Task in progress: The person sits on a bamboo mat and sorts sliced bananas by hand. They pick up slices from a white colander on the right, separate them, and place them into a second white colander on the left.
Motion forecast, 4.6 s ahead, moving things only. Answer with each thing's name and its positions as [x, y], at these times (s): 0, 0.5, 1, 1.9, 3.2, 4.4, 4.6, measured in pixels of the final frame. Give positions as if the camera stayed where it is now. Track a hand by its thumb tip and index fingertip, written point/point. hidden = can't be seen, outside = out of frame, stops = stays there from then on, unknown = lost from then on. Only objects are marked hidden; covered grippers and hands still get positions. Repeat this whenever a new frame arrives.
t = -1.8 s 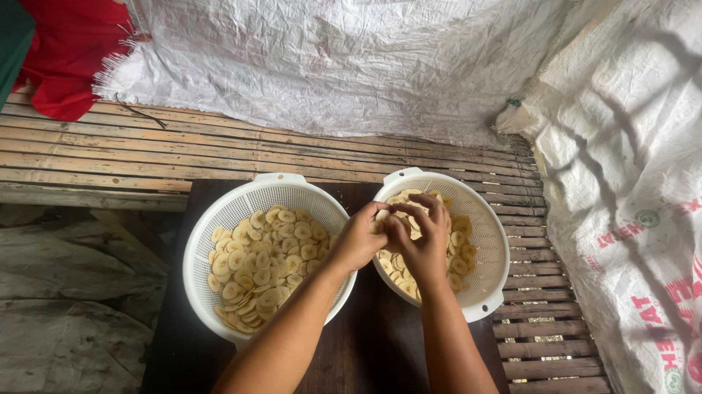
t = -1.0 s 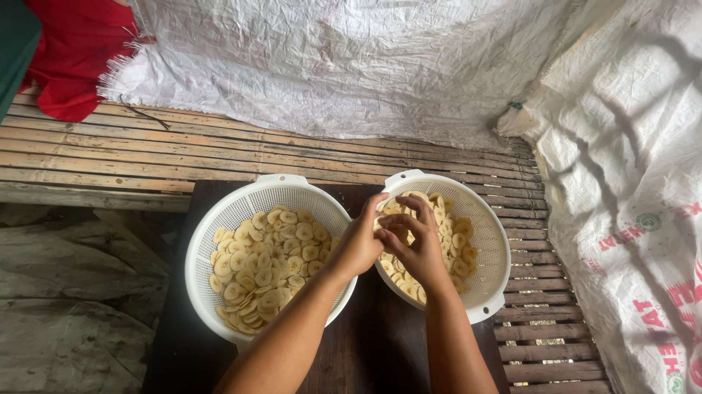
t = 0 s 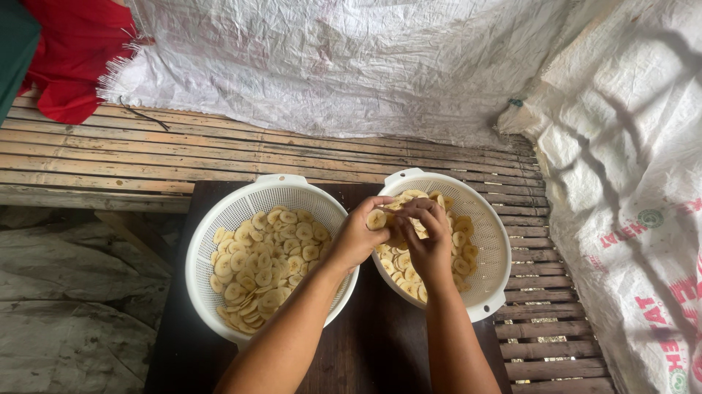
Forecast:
left hand: [392, 231]/[394, 203] [396, 230]/[400, 214] [394, 226]/[399, 211] [385, 214]/[387, 203] [380, 206]/[385, 203] stops
right hand: [398, 221]/[401, 213] [424, 213]/[424, 209] [418, 211]/[417, 203] [400, 218]/[405, 214] [397, 222]/[399, 213] [387, 227]/[391, 210] [395, 222]/[401, 216]

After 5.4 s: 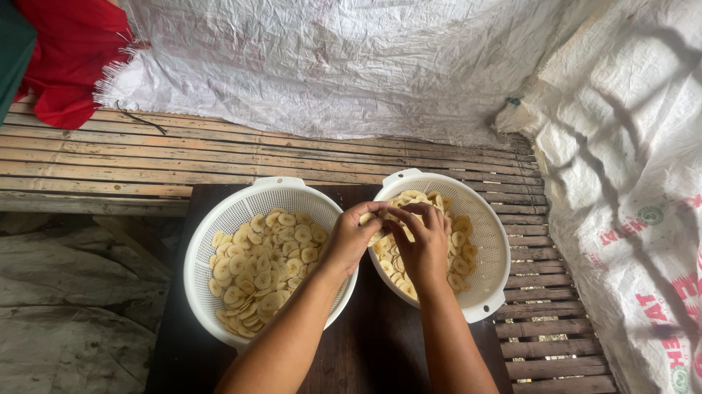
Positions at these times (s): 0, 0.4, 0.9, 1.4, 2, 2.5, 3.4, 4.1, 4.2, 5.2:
left hand: [383, 219]/[390, 209] [385, 218]/[393, 208] [386, 222]/[394, 211] [385, 224]/[393, 210] [386, 223]/[395, 212] [382, 218]/[380, 204] [388, 220]/[390, 211] [386, 233]/[390, 201] [387, 230]/[389, 200] [364, 229]/[371, 190]
right hand: [390, 225]/[393, 209] [392, 225]/[398, 208] [393, 224]/[396, 205] [408, 219]/[411, 213] [414, 215]/[417, 205] [420, 215]/[419, 207] [405, 223]/[406, 208] [391, 228]/[390, 211] [398, 225]/[395, 211] [376, 243]/[377, 222]

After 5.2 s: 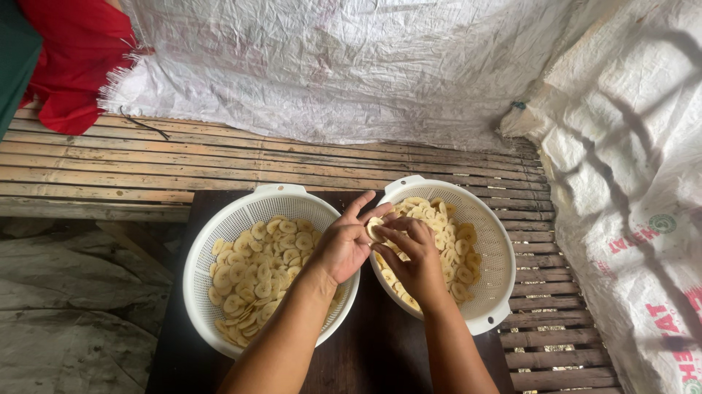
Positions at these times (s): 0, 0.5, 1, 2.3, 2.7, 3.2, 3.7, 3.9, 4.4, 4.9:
bunch of banana slices: hidden hidden hidden hidden hidden [311, 234] [293, 210] [333, 208] [364, 217] [371, 219]
left hand: [365, 235]/[373, 194] [372, 241]/[379, 195] [368, 237]/[370, 186] [291, 215]/[286, 208] [312, 241]/[287, 219] [312, 246]/[308, 226] [300, 211]/[300, 202] [336, 206]/[339, 201] [352, 206]/[368, 203] [364, 210]/[377, 202]
right hand: [377, 250]/[378, 229] [401, 227]/[404, 210] [406, 227]/[404, 219] [462, 217]/[459, 210] [445, 214]/[442, 207] [437, 216]/[436, 210] [427, 217]/[425, 211] [401, 229]/[402, 216] [383, 237]/[384, 216] [384, 240]/[384, 220]

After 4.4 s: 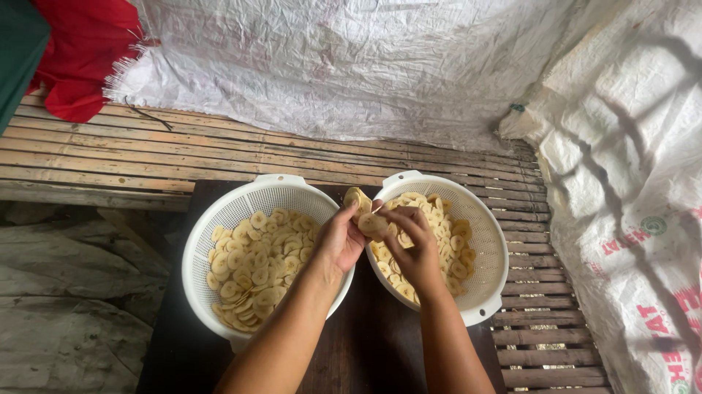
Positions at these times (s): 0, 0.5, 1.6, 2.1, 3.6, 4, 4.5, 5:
bunch of banana slices: [363, 211] [370, 213] [373, 214] [390, 223] [381, 226] [377, 226] [379, 222] [385, 225]
left hand: [352, 201]/[367, 199] [363, 205]/[376, 198] [367, 207]/[378, 198] [389, 225]/[401, 214] [380, 218]/[382, 210] [374, 212]/[380, 207] [375, 216]/[380, 198] [385, 218]/[387, 212]
right hand: [381, 231]/[382, 210] [382, 234]/[382, 215] [387, 226]/[391, 217] [414, 217]/[413, 204] [431, 218]/[432, 207] [434, 220]/[432, 211] [390, 229]/[390, 212] [409, 220]/[414, 203]

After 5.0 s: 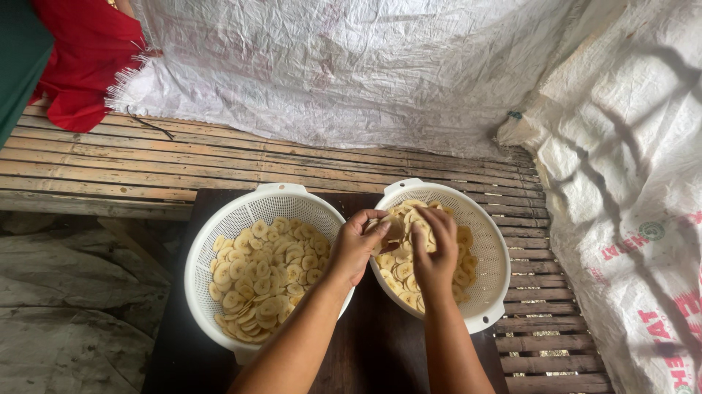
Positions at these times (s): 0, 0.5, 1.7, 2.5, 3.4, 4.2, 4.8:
bunch of banana slices: [387, 230] [386, 235] [385, 235] [373, 231] [373, 225] [380, 225] [384, 226]
left hand: [387, 223]/[389, 218] [392, 235]/[397, 221] [388, 228]/[390, 225] [365, 221]/[374, 207] [366, 219]/[374, 204] [370, 218]/[376, 202] [375, 218]/[380, 209]
right hand: [411, 225]/[416, 208] [424, 222]/[423, 215] [406, 228]/[403, 219] [383, 249]/[383, 236] [401, 231]/[400, 224] [428, 222]/[429, 214] [433, 220]/[436, 208]

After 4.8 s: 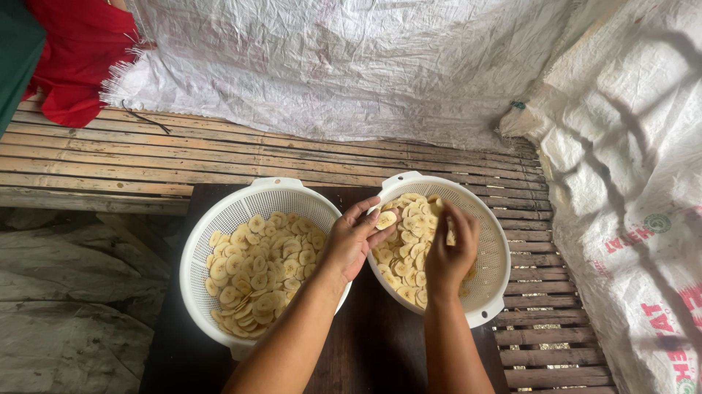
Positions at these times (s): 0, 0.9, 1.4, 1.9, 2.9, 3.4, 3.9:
bunch of banana slices: hidden [296, 241] [293, 237] [366, 230] [376, 232] [377, 233] [377, 238]
left hand: [375, 212]/[381, 202] [305, 251]/[297, 223] [301, 242]/[301, 221] [368, 224]/[370, 217] [378, 225]/[376, 218] stops
right hand: [435, 214]/[438, 202] [419, 216]/[417, 204] [418, 217]/[417, 205] [388, 235]/[390, 212] [418, 217]/[417, 207] [391, 232]/[389, 219] [396, 229]/[397, 210]

